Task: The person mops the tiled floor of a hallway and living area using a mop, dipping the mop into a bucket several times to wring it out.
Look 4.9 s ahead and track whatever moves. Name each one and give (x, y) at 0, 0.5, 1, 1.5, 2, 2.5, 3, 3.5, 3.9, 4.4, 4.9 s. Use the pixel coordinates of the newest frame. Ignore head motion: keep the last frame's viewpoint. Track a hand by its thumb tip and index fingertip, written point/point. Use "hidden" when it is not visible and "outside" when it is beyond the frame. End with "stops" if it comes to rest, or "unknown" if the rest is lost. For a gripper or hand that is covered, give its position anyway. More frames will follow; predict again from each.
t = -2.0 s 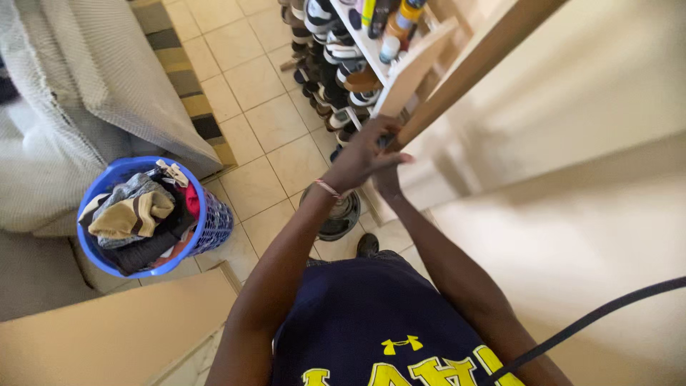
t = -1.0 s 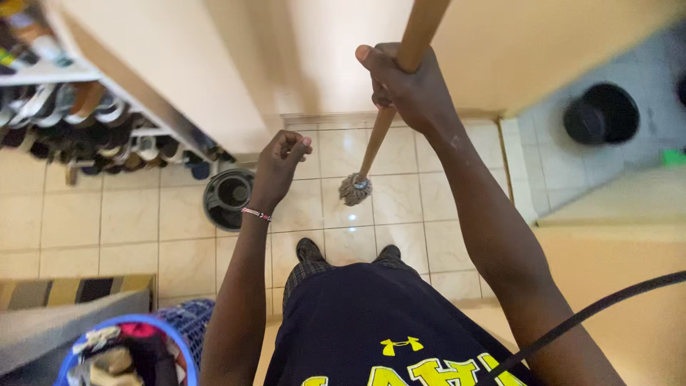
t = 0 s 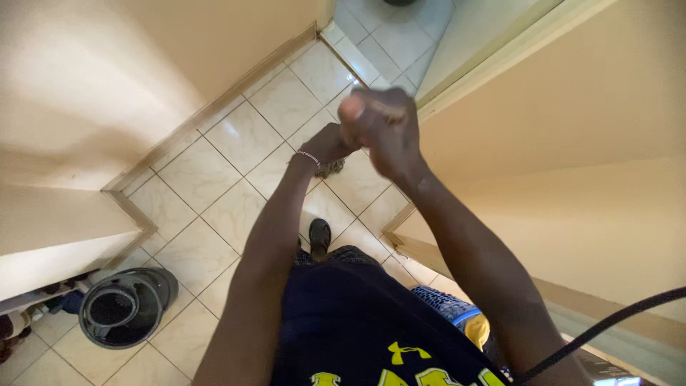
wooden-handled string mop: (345, 142) (256, 115) (234, 102) (307, 34) (393, 18) (335, 60) (208, 87) (179, 136) (173, 114) (50, 133) (40, 173)
left hand: (366, 144)/(361, 139) (280, 133)/(271, 115) (249, 129)/(246, 118) (311, 72)/(305, 59) (391, 57)/(387, 45) (352, 100)/(349, 97) (247, 116)/(245, 109) (208, 140)/(202, 143) (207, 129)/(194, 124) (113, 133)/(93, 126) (103, 168)/(99, 178)
right hand: (353, 98)/(365, 129) (246, 85)/(285, 103) outside/(289, 8) outside outside outside outside/(210, 26) (141, 1)/(188, 53) outside outside outside

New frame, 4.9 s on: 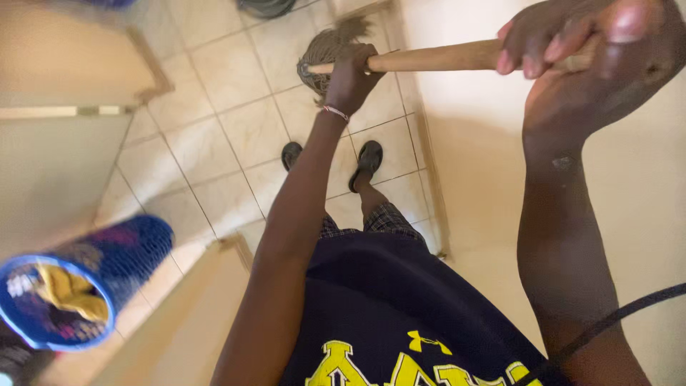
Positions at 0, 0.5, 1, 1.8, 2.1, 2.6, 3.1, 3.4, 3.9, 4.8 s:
wooden-handled string mop: (377, 63) (314, 141) (294, 252) (231, 340) (210, 326) (168, 280) (94, 241) (47, 196) (67, 118) outside
left hand: (383, 72)/(375, 63) (331, 131)/(319, 129) (315, 216)/(310, 222) (253, 258)/(255, 263) (240, 258)/(238, 257) (211, 224)/(213, 229) (153, 177)/(155, 186) (134, 134)/(135, 143) (176, 90)/(169, 86) outside
right hand: (634, 16)/(559, 68) outside/(426, 43) (317, 188)/(314, 207) outside outside outside/(73, 310) outside outside outside outside

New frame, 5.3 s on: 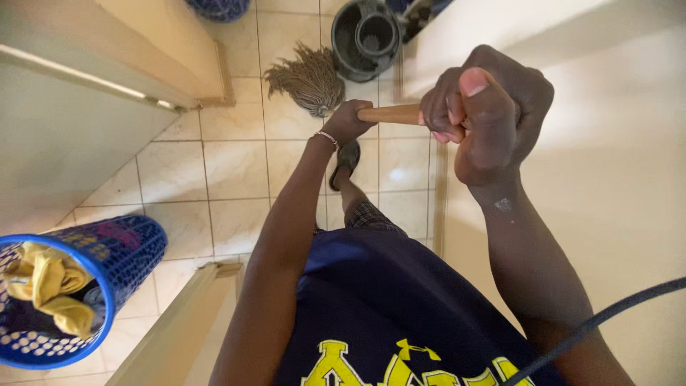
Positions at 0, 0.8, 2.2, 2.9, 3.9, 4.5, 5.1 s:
wooden-handled string mop: (369, 115) (441, 218) (400, 358) outside (436, 371) (381, 357) (462, 235)
left hand: (377, 122)/(368, 120) (419, 194)/(414, 193) (377, 308)/(372, 300) (482, 333)/(480, 328) (404, 309)/(412, 299) (364, 308)/(361, 296) (426, 211)/(427, 199)
right hand: (479, 73)/(466, 128) (659, 290)/(605, 291) outside outside outside outside (644, 321)/(607, 330)

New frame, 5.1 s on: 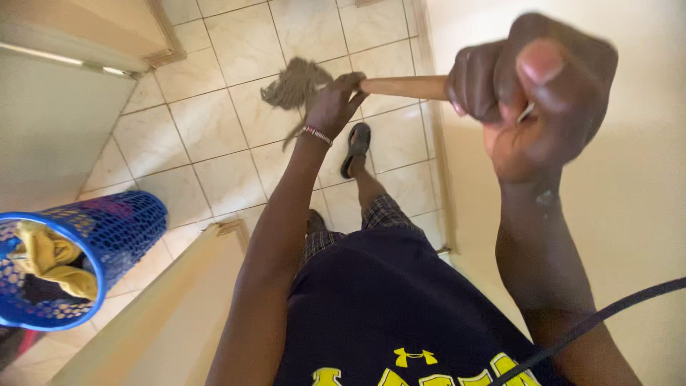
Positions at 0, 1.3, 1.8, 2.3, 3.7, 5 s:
wooden-handled string mop: (370, 86) outside outside outside outside outside
left hand: (366, 94)/(363, 78) outside outside outside outside outside
right hand: (539, 56)/(512, 111) outside outside outside outside unknown

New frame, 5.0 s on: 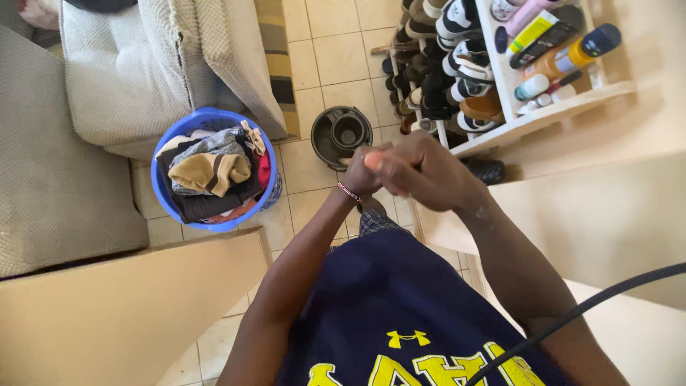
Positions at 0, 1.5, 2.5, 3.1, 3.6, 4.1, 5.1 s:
wooden-handled string mop: (359, 164) outside outside outside outside outside outside
dark grey mop bucket with wringer: (342, 137) outside outside stops
left hand: (399, 172)/(391, 162) outside outside outside outside outside outside
right hand: (375, 160)/(409, 192) outside outside outside outside outside outside

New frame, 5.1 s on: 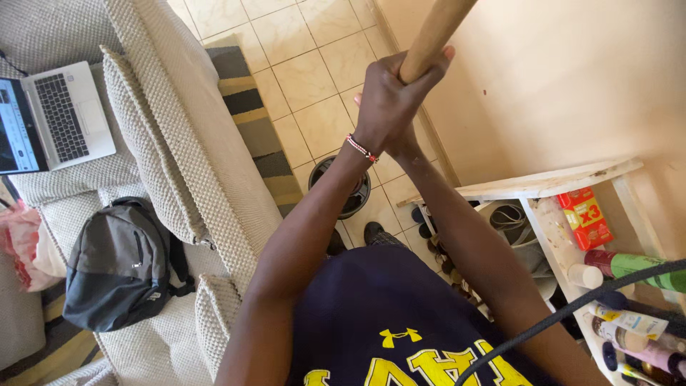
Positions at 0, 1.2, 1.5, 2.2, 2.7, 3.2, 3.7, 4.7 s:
wooden-handled string mop: (408, 77) (348, 101) (371, 90) (366, 3) outside outside outside (417, 28)
dark grey mop bucket with wringer: (341, 184) (341, 177) (348, 157) (356, 97) (358, 66) stops
left hand: (448, 60)/(430, 87) (371, 98)/(351, 112) (392, 90)/(375, 101) outside/(369, 0) outside outside outside (382, 32)/(408, 42)
right hand: (363, 105)/(368, 96) (329, 121)/(341, 97) (347, 99)/(362, 78) (350, 31)/(357, 29) outside outside outside outside

